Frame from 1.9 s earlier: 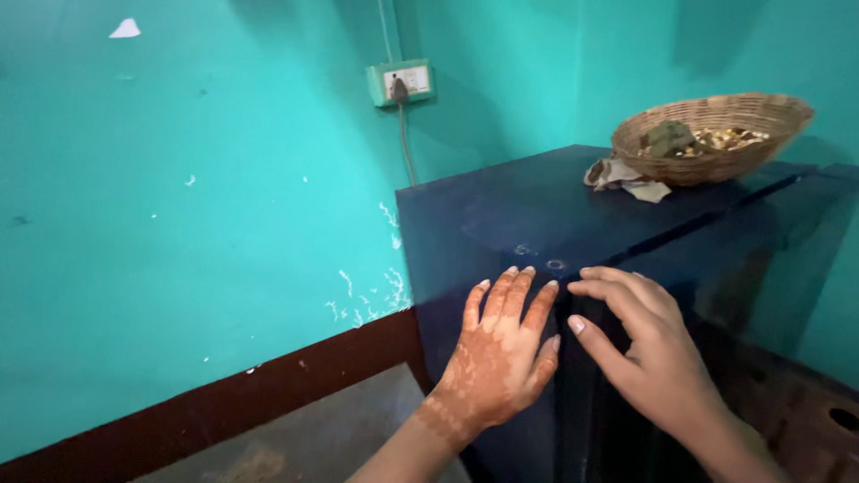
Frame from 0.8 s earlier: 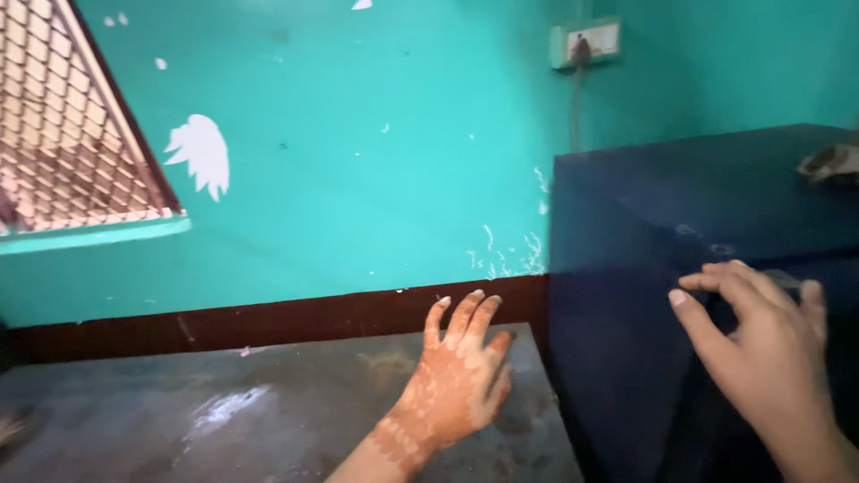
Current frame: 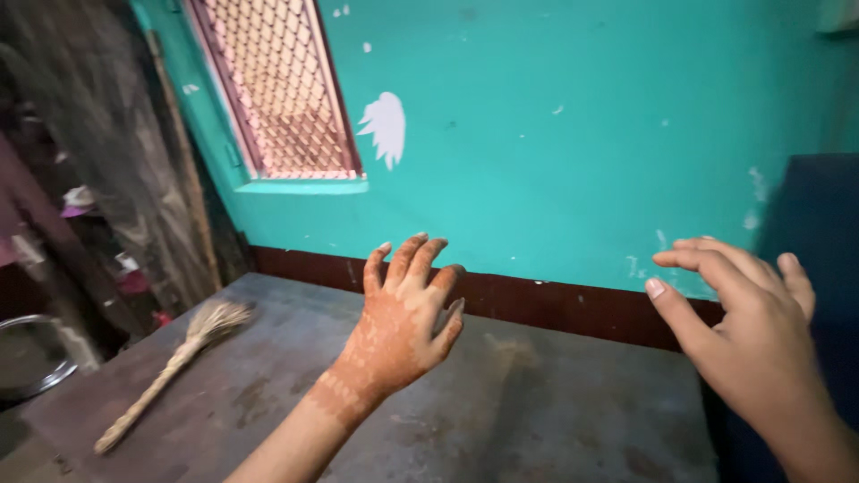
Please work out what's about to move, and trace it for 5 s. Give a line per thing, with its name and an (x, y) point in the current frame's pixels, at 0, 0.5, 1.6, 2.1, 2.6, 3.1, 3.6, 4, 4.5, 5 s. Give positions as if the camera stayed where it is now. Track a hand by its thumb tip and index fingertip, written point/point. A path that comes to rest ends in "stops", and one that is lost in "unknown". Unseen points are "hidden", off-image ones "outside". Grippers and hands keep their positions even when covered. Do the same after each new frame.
left hand: (457, 309)/(452, 272) (332, 292)/(325, 257) outside (51, 246)/(47, 222) (107, 281)/(116, 258) (136, 291)/(145, 273) (118, 292)/(127, 272) (58, 267)/(63, 244) outside outside
right hand: (657, 290)/(663, 266) (514, 275)/(523, 252) (143, 230)/(157, 217) (114, 209)/(127, 204) (147, 239)/(161, 236) (174, 266)/(188, 264) (150, 263)/(162, 260) (97, 241)/(110, 238) outside outside

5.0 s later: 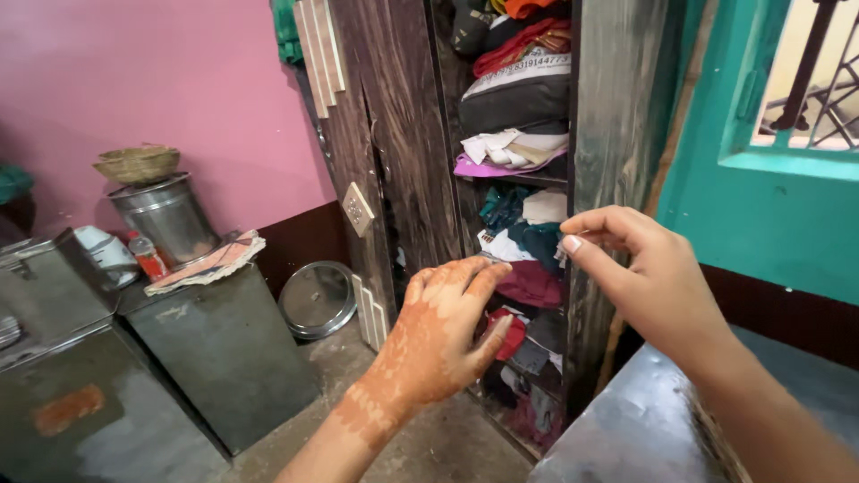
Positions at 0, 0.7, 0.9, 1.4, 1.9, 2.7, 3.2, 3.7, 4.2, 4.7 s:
straw hand broom: (711, 436) (711, 436) (711, 436) (667, 463) (719, 380) (786, 401) (697, 360) (786, 392) (665, 359) (721, 338)
left hand: (506, 325)/(501, 268) (556, 385)/(560, 353) (570, 424)/(575, 393) (594, 426)/(596, 404) (644, 342)/(633, 335) (684, 319)/(673, 312) (655, 315)/(642, 309) (647, 315)/(641, 308) (620, 316)/(613, 300) (629, 312)/(623, 295)
right hand: (570, 247)/(569, 232) (597, 339)/(609, 336) (627, 418)/(656, 408) outside (721, 372)/(705, 378) (785, 394)/(778, 398) (693, 353)/(686, 358) (764, 382)/(766, 386) (661, 362)/(657, 365) (692, 340)/(709, 342)

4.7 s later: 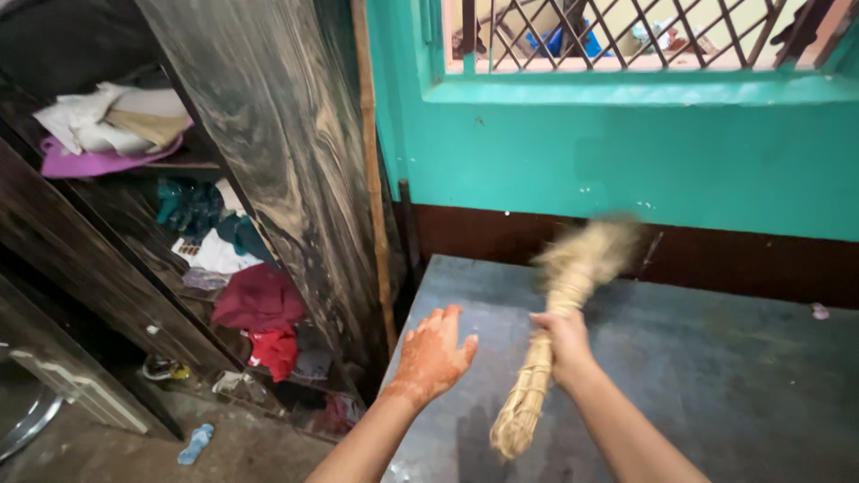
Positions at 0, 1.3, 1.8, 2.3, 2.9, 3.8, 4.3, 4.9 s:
straw hand broom: (561, 309) (504, 426) (614, 421) outside outside outside outside outside
left hand: (473, 341)/(457, 312) (458, 419)/(441, 399) (445, 446)/(424, 431) (438, 468)/(416, 445) (468, 475)/(450, 440) outside/(432, 470) outside/(449, 473) outside
right hand: (535, 319)/(550, 313) (490, 402)/(488, 414) (573, 385)/(580, 379) (560, 474)/(539, 481) (567, 482)/(563, 477) outside outside outside

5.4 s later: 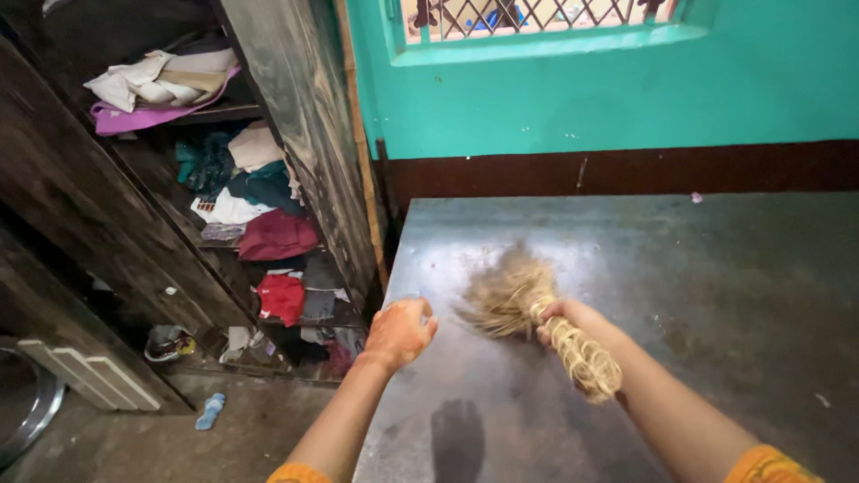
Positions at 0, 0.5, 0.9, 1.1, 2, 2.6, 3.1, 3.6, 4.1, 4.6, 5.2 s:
straw hand broom: (548, 317) (441, 379) (461, 422) (526, 403) (569, 431) outside (610, 447) outside (715, 418) (580, 477) (666, 435)
left hand: (436, 321)/(427, 316) (407, 367)/(398, 357) (403, 396)/(392, 381) (407, 405)/(400, 386) (447, 438)/(435, 399) (426, 431)/(425, 395) (429, 432)/(425, 399) (438, 445)/(440, 401) (484, 415)/(487, 376) (474, 422)/(482, 382) (524, 433)/(517, 394)
right hand: (544, 314)/(540, 318) (439, 375)/(432, 375) (467, 422)/(462, 422) (519, 402)/(516, 400) (560, 434)/(561, 439) outside (605, 443)/(600, 451) outside (706, 421)/(699, 435) outside (669, 442)/(660, 448)

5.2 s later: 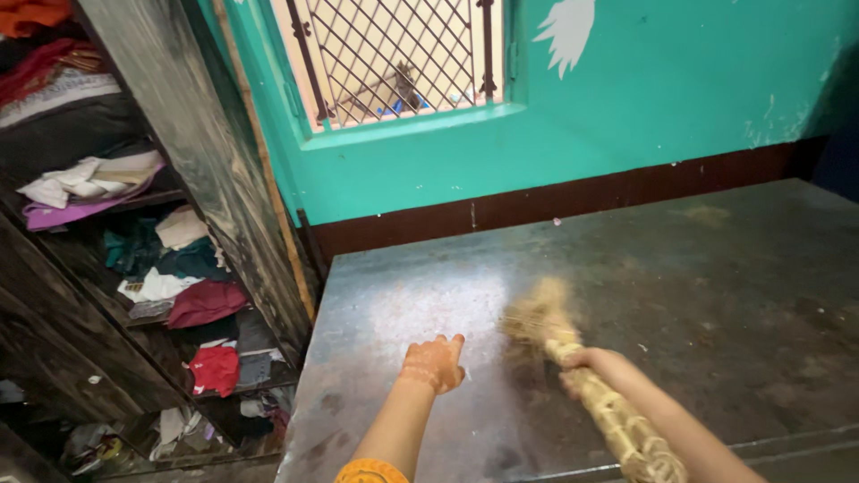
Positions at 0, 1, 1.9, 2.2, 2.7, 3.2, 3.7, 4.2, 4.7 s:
straw hand broom: (569, 360) (603, 347) (634, 244) (554, 249) (669, 216) (567, 226) (657, 199) (570, 194) (642, 194)
left hand: (460, 373)/(454, 347) (500, 350)/(491, 324) (542, 233)/(531, 224) (531, 226)/(522, 221) (558, 207)/(547, 205) (551, 202)/(545, 196) (544, 199)/(536, 197) (536, 192)/(529, 179) (543, 198)/(538, 190)
right hand: (571, 363)/(567, 371) (598, 344)/(596, 353) (625, 240)/(624, 247) (547, 244)/(546, 248) (646, 216)/(643, 219) (562, 224)/(563, 228) (655, 193)/(652, 195) (571, 195)/(568, 199) (636, 188)/(638, 192)

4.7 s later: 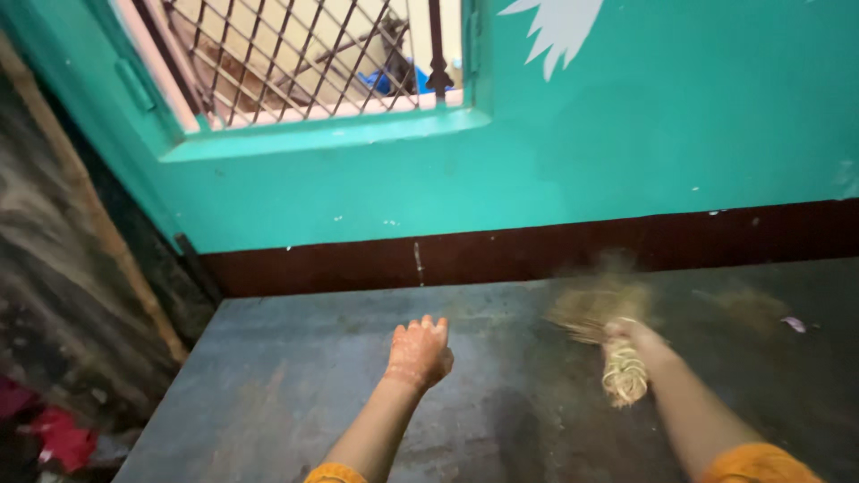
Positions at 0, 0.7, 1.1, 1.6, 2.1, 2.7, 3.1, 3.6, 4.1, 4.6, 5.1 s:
straw hand broom: (615, 335) (551, 399) (773, 433) (606, 376) (793, 324) (696, 306) (847, 299) (818, 279) outside outside outside
left hand: (440, 350)/(438, 331) (510, 357)/(514, 330) (514, 361)/(512, 340) (550, 352)/(532, 334) (647, 314)/(619, 304) (694, 275)/(660, 266) (755, 284)/(724, 276) (782, 283)/(750, 257) (794, 288)/(765, 258) (817, 285)/(788, 259) (817, 302)/(787, 275)
right hand: (607, 322)/(608, 332) (563, 394)/(558, 398) (750, 424)/(761, 436) (596, 369)/(595, 375) (783, 311)/(780, 312) (697, 294)/(686, 300) (856, 294)/(837, 295) (816, 278)/(807, 282) outside outside/(855, 269) outside

